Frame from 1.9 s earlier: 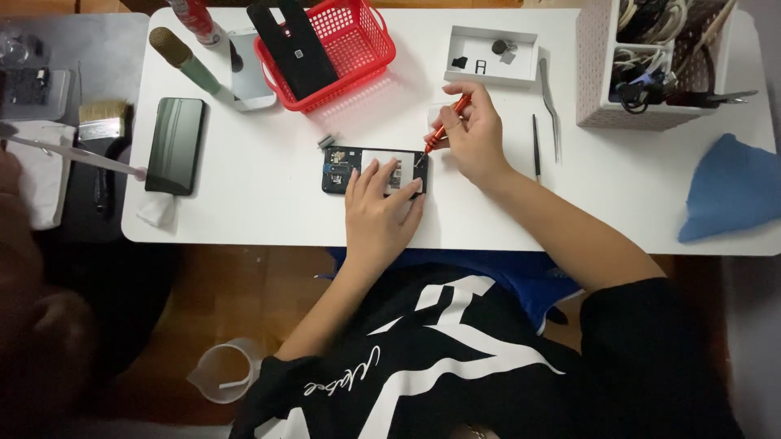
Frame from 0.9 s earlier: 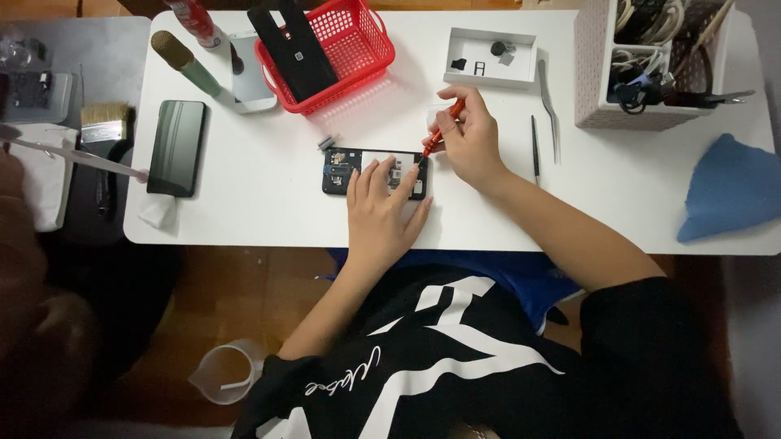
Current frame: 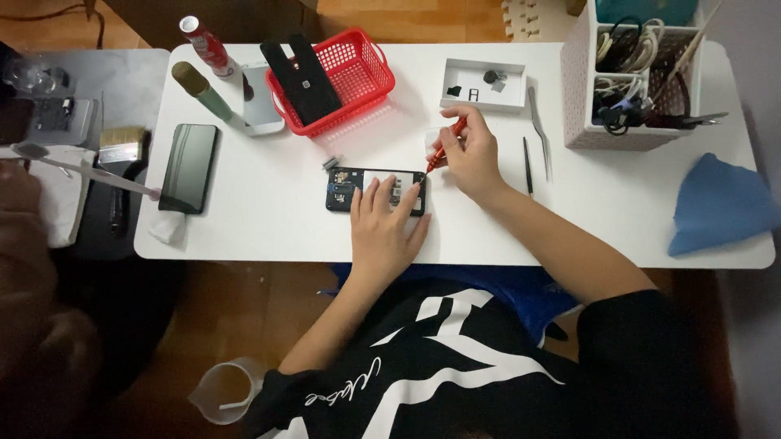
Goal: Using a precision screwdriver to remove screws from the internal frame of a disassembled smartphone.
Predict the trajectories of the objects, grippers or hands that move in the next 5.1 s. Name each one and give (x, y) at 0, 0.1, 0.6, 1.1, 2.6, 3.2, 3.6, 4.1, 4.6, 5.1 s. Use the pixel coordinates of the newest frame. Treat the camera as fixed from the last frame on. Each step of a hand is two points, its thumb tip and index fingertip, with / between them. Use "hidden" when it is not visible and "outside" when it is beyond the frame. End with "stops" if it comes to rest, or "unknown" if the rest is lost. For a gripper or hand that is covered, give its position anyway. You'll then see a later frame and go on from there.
red precision screwdriver: (444, 146) (445, 147) (445, 148) (445, 147) (439, 157) (441, 156) (440, 155) (440, 155) (440, 154) (433, 158)
left hand: (425, 216)/(416, 187) (425, 217)/(416, 188) (425, 217)/(415, 187) (425, 217)/(418, 189) (418, 220)/(420, 207) (418, 220)/(420, 207) (418, 215)/(417, 205) (419, 214)/(418, 205) (418, 215)/(418, 207) (407, 215)/(419, 206)
right hand: (446, 128)/(444, 114) (446, 128)/(445, 114) (446, 126)/(444, 112) (447, 126)/(444, 113) (439, 137)/(433, 125) (443, 136)/(438, 121) (446, 133)/(437, 123) (446, 135)/(437, 124) (447, 134)/(438, 123) (441, 138)/(430, 124)

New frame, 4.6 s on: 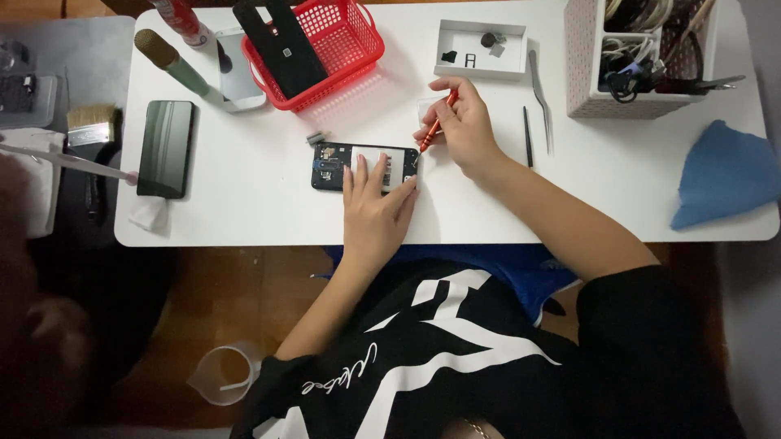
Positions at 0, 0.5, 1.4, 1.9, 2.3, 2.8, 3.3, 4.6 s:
left hand: (413, 190)/(413, 182) (401, 191)/(414, 181) (398, 191)/(410, 176) (410, 189)/(411, 168) (410, 190)/(410, 166) (409, 190)/(410, 170) stops
right hand: (442, 102)/(432, 91) (437, 107)/(425, 92) (441, 105)/(434, 98) (439, 106)/(433, 101) (441, 105)/(434, 98) (439, 102)/(434, 102) (435, 107)/(430, 108) (434, 107)/(428, 106)

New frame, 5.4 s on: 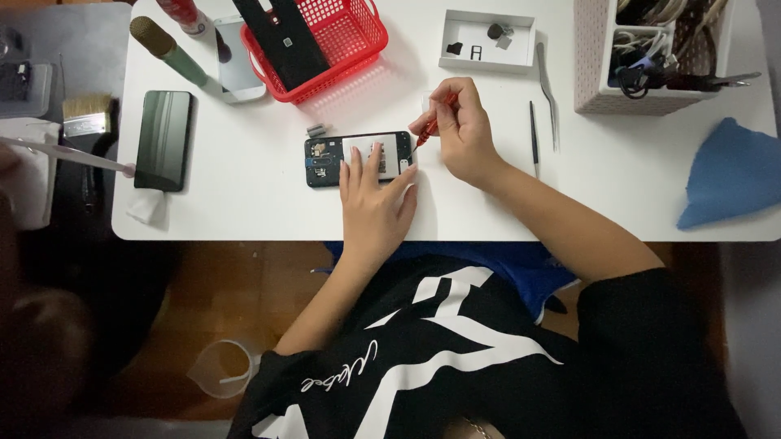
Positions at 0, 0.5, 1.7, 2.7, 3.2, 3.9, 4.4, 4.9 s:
red precision screwdriver: (432, 123) (432, 124) (427, 131) (414, 139) hidden hidden hidden (418, 128)
right hand: (439, 103)/(434, 100) (439, 103)/(434, 102) (435, 108)/(430, 105) (406, 145)/(402, 119) (399, 146)/(393, 110) (406, 146)/(392, 115) (401, 143)/(394, 113) (405, 135)/(401, 93)

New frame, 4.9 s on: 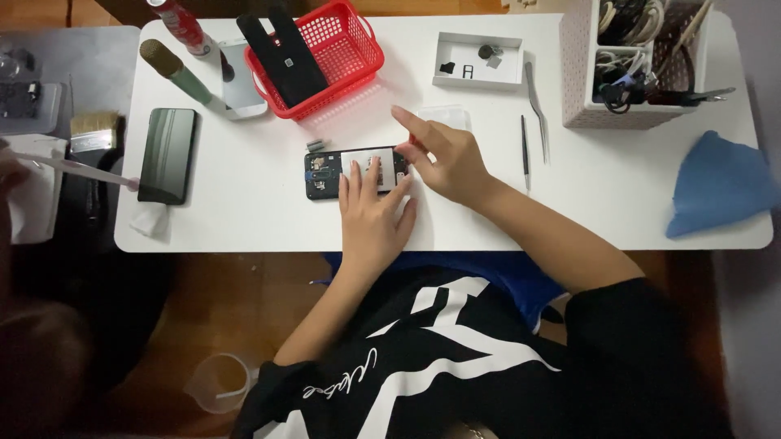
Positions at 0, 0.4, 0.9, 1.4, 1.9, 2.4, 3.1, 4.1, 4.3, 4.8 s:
right hand: (401, 149)/(396, 108) (402, 149)/(391, 120) (396, 155)/(390, 123) (404, 145)/(388, 114) (400, 145)/(380, 115) (400, 148)/(380, 117) (409, 138)/(412, 117) (406, 140)/(408, 123) stops

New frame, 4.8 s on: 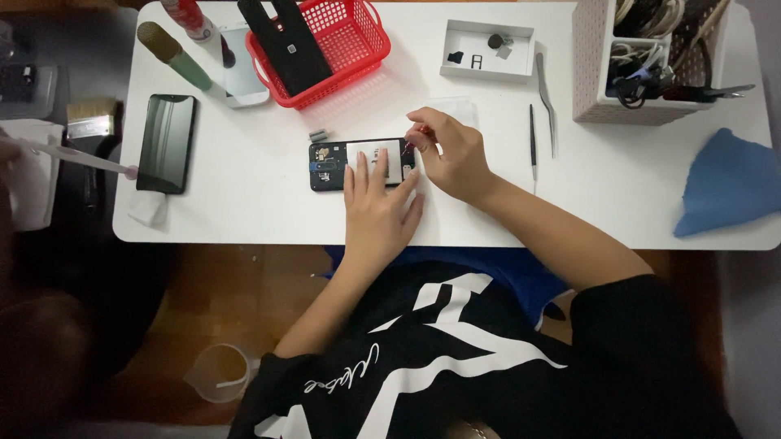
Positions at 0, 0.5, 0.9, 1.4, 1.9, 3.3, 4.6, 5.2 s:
right hand: (410, 135)/(411, 115) (402, 136)/(403, 105) (398, 137)/(396, 136) (401, 132)/(400, 139) (399, 133)/(402, 139) (399, 135)/(403, 140) (406, 130)/(403, 94) (409, 121)/(393, 83)

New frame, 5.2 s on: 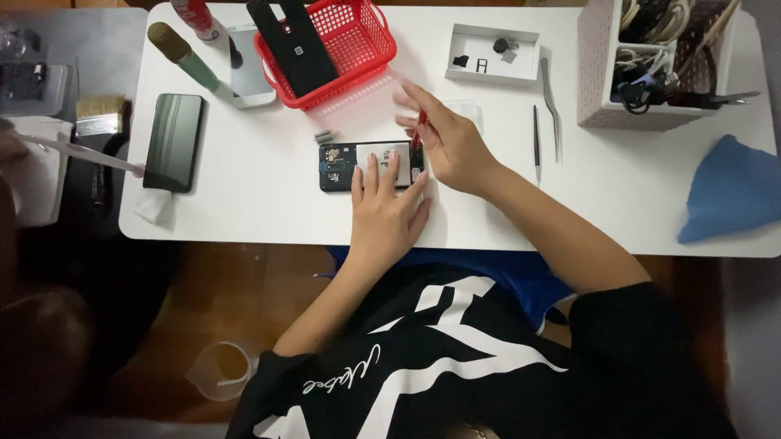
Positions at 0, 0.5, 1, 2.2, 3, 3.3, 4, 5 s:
right hand: (414, 124)/(400, 86) (412, 130)/(403, 97) (411, 136)/(407, 109) (417, 134)/(406, 104) (401, 129)/(376, 107) (397, 144)/(390, 108) (414, 132)/(396, 95) (415, 125)/(406, 104)

